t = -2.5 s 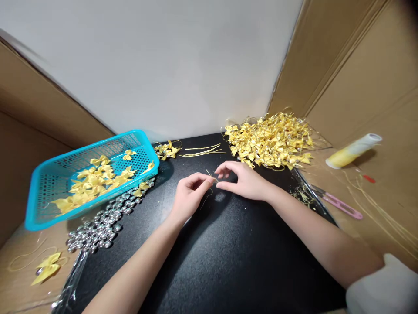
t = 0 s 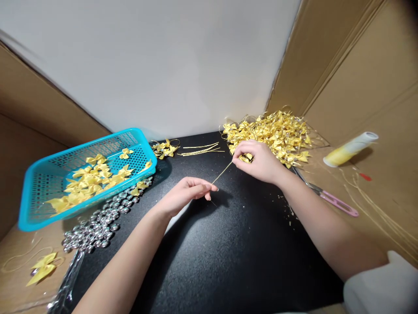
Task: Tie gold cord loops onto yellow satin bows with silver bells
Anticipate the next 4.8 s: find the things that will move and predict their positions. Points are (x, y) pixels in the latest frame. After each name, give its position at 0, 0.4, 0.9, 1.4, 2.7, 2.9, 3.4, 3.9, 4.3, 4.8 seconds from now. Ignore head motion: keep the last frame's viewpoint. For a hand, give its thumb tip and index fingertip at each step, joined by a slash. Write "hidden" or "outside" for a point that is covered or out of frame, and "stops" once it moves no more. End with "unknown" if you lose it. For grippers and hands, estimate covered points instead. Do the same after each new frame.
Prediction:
gold cord: (221, 173) (212, 191) (215, 177) (220, 175) (202, 190) (208, 198) (211, 185) stops
left hand: (213, 186)/(217, 192) (211, 194)/(204, 208) (206, 196)/(203, 207) (203, 197)/(201, 208) (173, 202)/(172, 206) (194, 198)/(194, 182) (208, 173)/(214, 173) (219, 185)/(220, 191) (216, 184)/(217, 188) (209, 184)/(211, 193)
right hand: (236, 159)/(237, 165) (214, 193)/(214, 200) (231, 161)/(233, 169) (249, 154)/(250, 160) (233, 175)/(232, 181) (225, 182)/(223, 188) (219, 183)/(220, 189) (218, 180)/(214, 176) (217, 187)/(220, 186) (216, 184)/(221, 185)

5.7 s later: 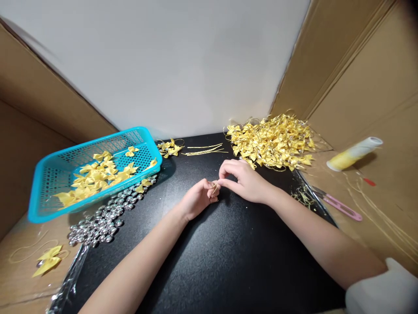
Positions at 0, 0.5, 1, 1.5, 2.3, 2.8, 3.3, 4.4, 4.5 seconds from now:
gold cord: (215, 188) (213, 188) (212, 188) (212, 183) (217, 180) (218, 179) (219, 179) (220, 184) (220, 184)
left hand: (213, 188)/(206, 198) (211, 188)/(204, 195) (211, 186)/(204, 193) (210, 184)/(203, 191) (215, 179)/(215, 186) (216, 177)/(220, 183) (215, 178)/(218, 182) (220, 183)/(216, 189) (220, 184)/(217, 189)
right hand: (217, 180)/(223, 183) (215, 183)/(219, 185) (212, 184)/(221, 181) (216, 183)/(212, 186) (223, 177)/(226, 180) (223, 189)/(219, 170) (223, 181)/(223, 173) (220, 183)/(220, 182) (220, 183)/(220, 182)

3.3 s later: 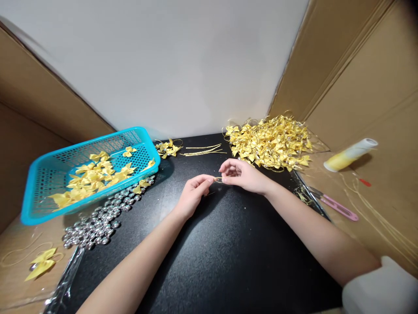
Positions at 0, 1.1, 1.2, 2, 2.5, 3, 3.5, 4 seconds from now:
gold cord: (217, 180) (218, 185) (219, 185) (214, 187) (211, 193) stops
right hand: (221, 181)/(222, 173) (218, 184)/(219, 183) (218, 184)/(219, 183) (219, 181)/(220, 179) (222, 181)/(218, 176) (221, 181)/(221, 186) (221, 186)/(219, 182) (217, 181)/(218, 185)

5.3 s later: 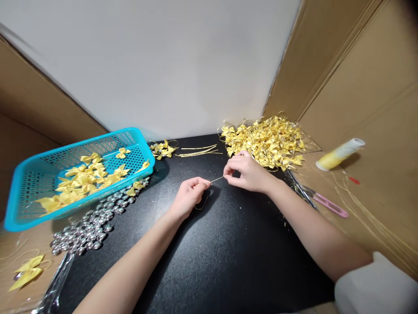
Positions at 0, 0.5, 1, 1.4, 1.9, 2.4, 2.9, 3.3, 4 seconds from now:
gold cord: (212, 182) (230, 181) (291, 213) (291, 207) (294, 206) (294, 207) (293, 209) (334, 251) (233, 227)
sewing needle: hidden hidden (245, 206) (245, 206) (245, 206) (245, 206) (245, 206) (248, 196) (253, 180)
pink thread snips: (326, 202) (326, 202) (326, 202) (324, 202) (314, 223) (315, 225) (348, 218) (335, 218) (335, 218)
left hand: (212, 184)/(210, 187) (233, 185)/(232, 173) (300, 207)/(283, 215) (300, 204)/(286, 215) (302, 206)/(289, 216) (301, 207)/(290, 217) (298, 206)/(289, 215) (331, 249)/(329, 255) (182, 227)/(186, 210)
right hand: (227, 175)/(229, 179) (235, 176)/(236, 181) (297, 209)/(299, 216) (316, 205)/(319, 199) (309, 229)/(304, 224) (308, 227)/(302, 226) (342, 218)/(345, 219) (286, 223)/(267, 233) (251, 191)/(247, 190)

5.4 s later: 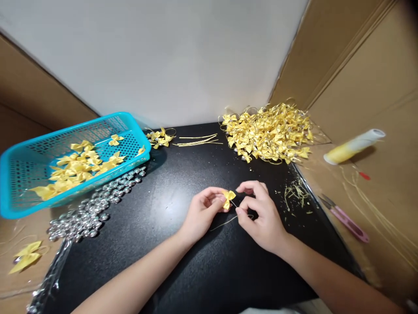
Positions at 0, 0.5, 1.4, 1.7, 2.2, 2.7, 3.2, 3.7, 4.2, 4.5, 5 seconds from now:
left hand: (230, 198)/(228, 196) (232, 203)/(227, 194) (234, 202)/(226, 205) (233, 202)/(226, 205) (231, 204)/(226, 206) (230, 204)/(225, 206) (229, 205)/(226, 207) (227, 208)/(227, 212) (221, 205)/(219, 203) (223, 206)/(225, 200) (227, 209)/(229, 199)
right hand: (239, 208)/(244, 219) (239, 194)/(243, 208) (238, 207)/(247, 220) (239, 208)/(246, 220) (236, 210)/(243, 221) (236, 211)/(242, 223) (235, 212)/(241, 223) (234, 210)/(231, 220) (232, 207)/(229, 217) stops

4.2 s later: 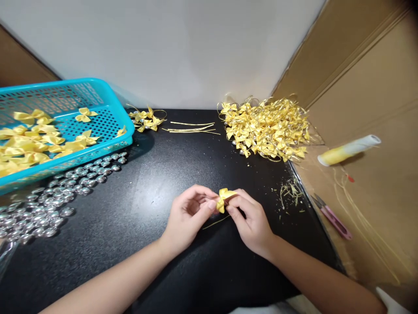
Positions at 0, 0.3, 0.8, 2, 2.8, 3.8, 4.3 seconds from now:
left hand: (218, 202)/(216, 200) (221, 204)/(222, 197) (226, 208)/(227, 197) (224, 206)/(226, 193) (220, 205)/(224, 189) (222, 205)/(224, 190) (224, 208)/(227, 193)

